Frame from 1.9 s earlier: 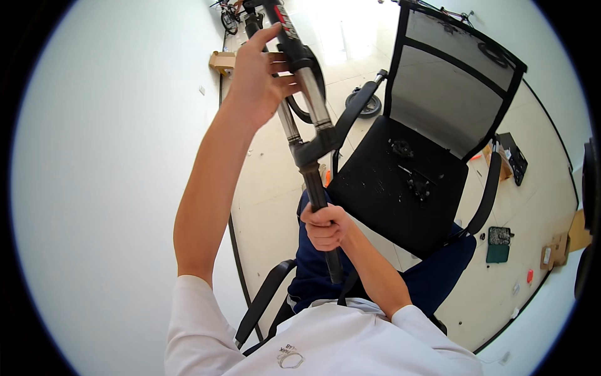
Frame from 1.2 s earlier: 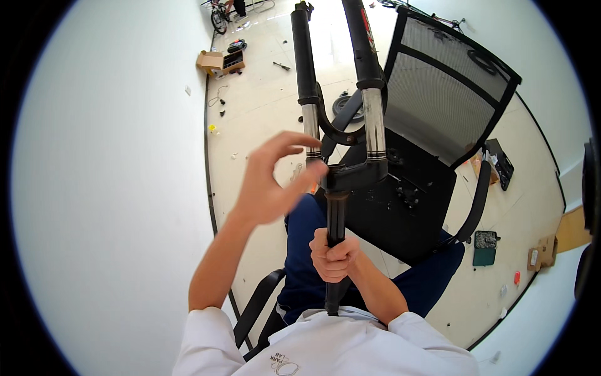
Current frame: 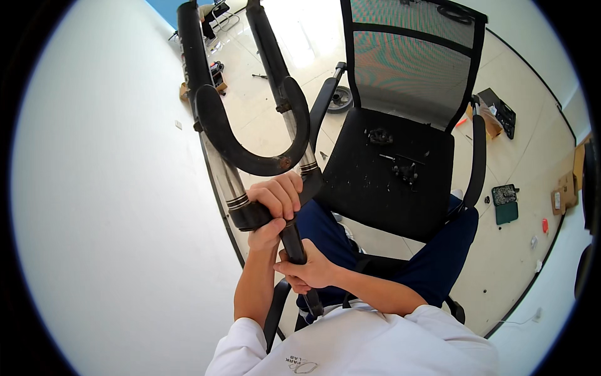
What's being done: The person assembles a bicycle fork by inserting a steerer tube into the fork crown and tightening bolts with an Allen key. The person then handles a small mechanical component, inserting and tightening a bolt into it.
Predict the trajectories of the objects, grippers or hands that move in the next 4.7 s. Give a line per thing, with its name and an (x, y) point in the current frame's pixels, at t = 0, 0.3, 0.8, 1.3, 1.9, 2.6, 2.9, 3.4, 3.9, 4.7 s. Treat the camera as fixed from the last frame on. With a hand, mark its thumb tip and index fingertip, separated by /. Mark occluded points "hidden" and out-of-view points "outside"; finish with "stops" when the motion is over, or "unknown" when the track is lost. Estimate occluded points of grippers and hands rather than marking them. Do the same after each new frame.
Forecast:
black bicycle suspension fork: (258, 155) (270, 150) (262, 160) (241, 181) (284, 155) (310, 144) (338, 150) (365, 154) (385, 167) (330, 134)
left hand: (285, 223)/(276, 219) (315, 212)/(302, 210) (307, 225)/(298, 226) (300, 253)/(287, 248) (331, 231)/(322, 226) (353, 219)/(338, 215) (369, 223)/(352, 221) (391, 230)/(379, 225) (370, 243)/(337, 181) (371, 209)/(365, 210)
right hand: (273, 265)/(293, 268) (300, 284)/(319, 276) (293, 284)/(318, 280) (292, 287)/(316, 282) (311, 290)/(331, 280) (327, 290)/(346, 280) (342, 293)/(350, 281) (359, 295)/(359, 281) (365, 286)/(384, 272) (341, 246)/(357, 246)

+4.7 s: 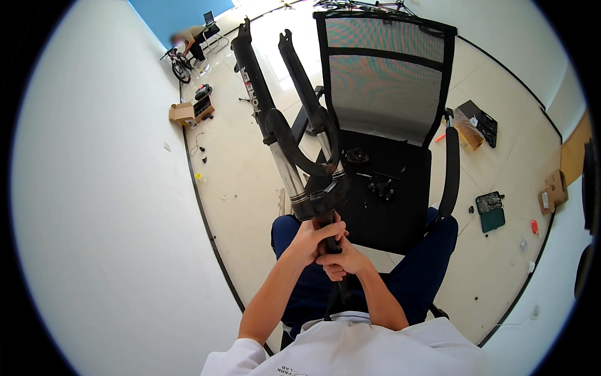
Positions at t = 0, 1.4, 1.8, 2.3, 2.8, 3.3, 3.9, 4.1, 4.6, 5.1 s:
black bicycle suspension fork: (302, 155) (266, 163) (266, 173) (278, 188) (244, 190) (231, 205) (246, 231) (250, 233) (256, 236) (266, 210)
left hand: (341, 222)/(337, 224) (241, 218)/(238, 210) (229, 211)/(218, 207) (228, 211)/(216, 215) (223, 237)/(218, 230) (244, 246)/(242, 246) (264, 262)/(264, 266) (267, 262)/(266, 266) (277, 263)/(273, 266) (275, 251)/(271, 252)
right hand: (317, 259)/(332, 259) (347, 249)/(347, 251) (360, 249)/(361, 250) (358, 251)/(359, 254) (361, 254)/(361, 256) (349, 211)/(351, 209) (349, 197)/(356, 203) (354, 195)/(359, 200) (351, 193)/(357, 199) (330, 200)/(335, 203)

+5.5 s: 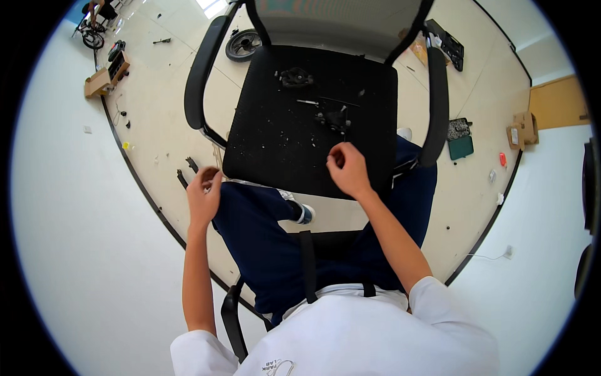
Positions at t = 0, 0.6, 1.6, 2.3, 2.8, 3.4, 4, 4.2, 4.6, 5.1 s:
dusty dark brake caliper with cable stub: (295, 78) (295, 78) (295, 78) (295, 78) (296, 85) (298, 113) (305, 106) (302, 96) stops
black brake caliper with silver bolts: (333, 118) (330, 117) (313, 131) (302, 145) stops
small silver bolt: hidden hidden (337, 131) (330, 126) (330, 121) (325, 119) (324, 120) (325, 111) (332, 105) (329, 107)
left hand: (219, 172)/(218, 170) (324, 128)/(319, 114) (301, 148)/(302, 138) (305, 111)/(288, 65) (298, 92)/(289, 76) (296, 120)/(285, 108) (305, 113)/(294, 97) (301, 98)/(298, 93) (293, 92)/(313, 89) (291, 90)/(316, 91)
right hand: (330, 159)/(334, 156) (344, 143)/(349, 139) (344, 136)/(343, 130) (333, 128)/(329, 122) (331, 124)/(330, 118) (328, 123)/(325, 116) (325, 125)/(323, 118) (326, 116)/(325, 108) (330, 108)/(331, 103) (329, 112)/(329, 105)

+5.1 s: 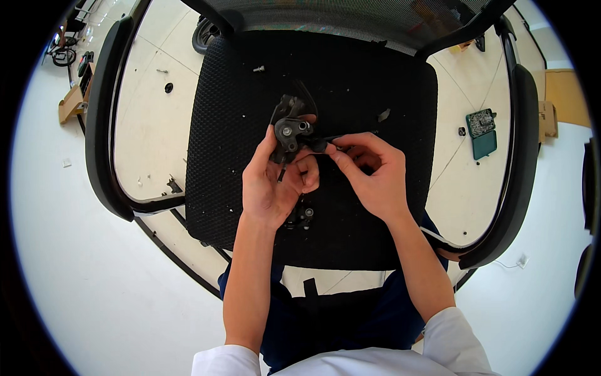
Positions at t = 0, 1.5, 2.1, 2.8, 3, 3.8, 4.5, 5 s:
dusty dark brake caliper with cable stub: (292, 131) (312, 147) (306, 147) (190, 112) outside (470, 322) (435, 366) outside
small silver bolt: (336, 147) (344, 136) (335, 145) hidden hidden hidden hidden hidden
short Allen key: hidden hidden hidden hidden hidden (380, 334) (435, 344) outside
left hand: (268, 127)/(312, 120) (287, 130)/(327, 141) (281, 131)/(318, 138) (161, 112)/(219, 69) unknown
right hand: (336, 155)/(336, 143) (348, 143)/(352, 131) (337, 155)/(338, 140) outside/(340, 370) (476, 315)/(484, 296) (382, 334)/(381, 336) (439, 341)/(435, 342) outside

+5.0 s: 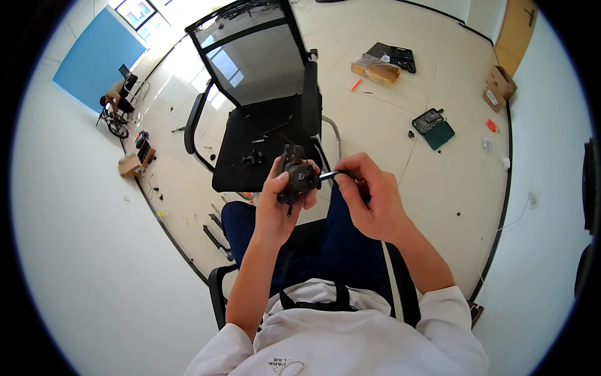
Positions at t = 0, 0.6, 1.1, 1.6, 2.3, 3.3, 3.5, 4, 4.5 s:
dusty dark brake caliper with cable stub: (297, 176) (274, 202) (271, 201) (270, 175) hidden (243, 195) (247, 164) (267, 147) (262, 138)
short Allen key: (336, 174) (295, 193) (299, 200) (481, 252) (416, 352) hidden hidden hidden hidden
left hand: (285, 174)/(300, 159) (260, 199)/(279, 183) (267, 205)/(276, 187) (265, 166)/(279, 164) (323, 109)/(327, 112) (236, 192)/(249, 188) (239, 163)/(250, 158) (263, 143)/(270, 141) (258, 135)/(266, 134)
right hand: (341, 182)/(341, 173) (297, 199)/(297, 194) (299, 206)/(296, 199) (473, 258)/(474, 255) (412, 352)/(415, 354) (331, 160)/(338, 160) (291, 153)/(294, 150) (277, 128)/(279, 125) (272, 129)/(274, 137)

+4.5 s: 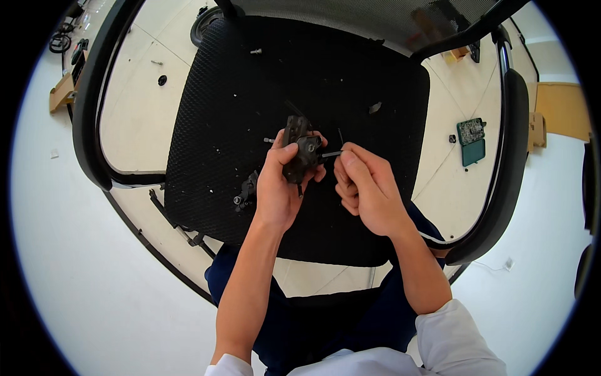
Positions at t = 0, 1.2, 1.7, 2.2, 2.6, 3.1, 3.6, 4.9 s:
dusty dark brake caliper with cable stub: (300, 150) (306, 149) (301, 155) (300, 158) (295, 156) (277, 160) (283, 167) (278, 140)
long black Allen key: (338, 154) (327, 152) (318, 156) (330, 153) (340, 151) (355, 148) (355, 159) (356, 151)
left hand: (292, 141)/(309, 133) (301, 139)/(311, 140) (287, 128)/(315, 152) (284, 130)/(313, 157) (285, 131)/(313, 148) (244, 124)/(307, 123) (252, 128)/(315, 132) (292, 129)/(292, 129)
right hand: (345, 149)/(348, 178) (327, 152)/(324, 172) (311, 160)/(322, 166) (311, 155)/(322, 167) (308, 170)/(311, 185) (359, 147)/(361, 176) (326, 149)/(322, 153) (327, 154)/(330, 166)

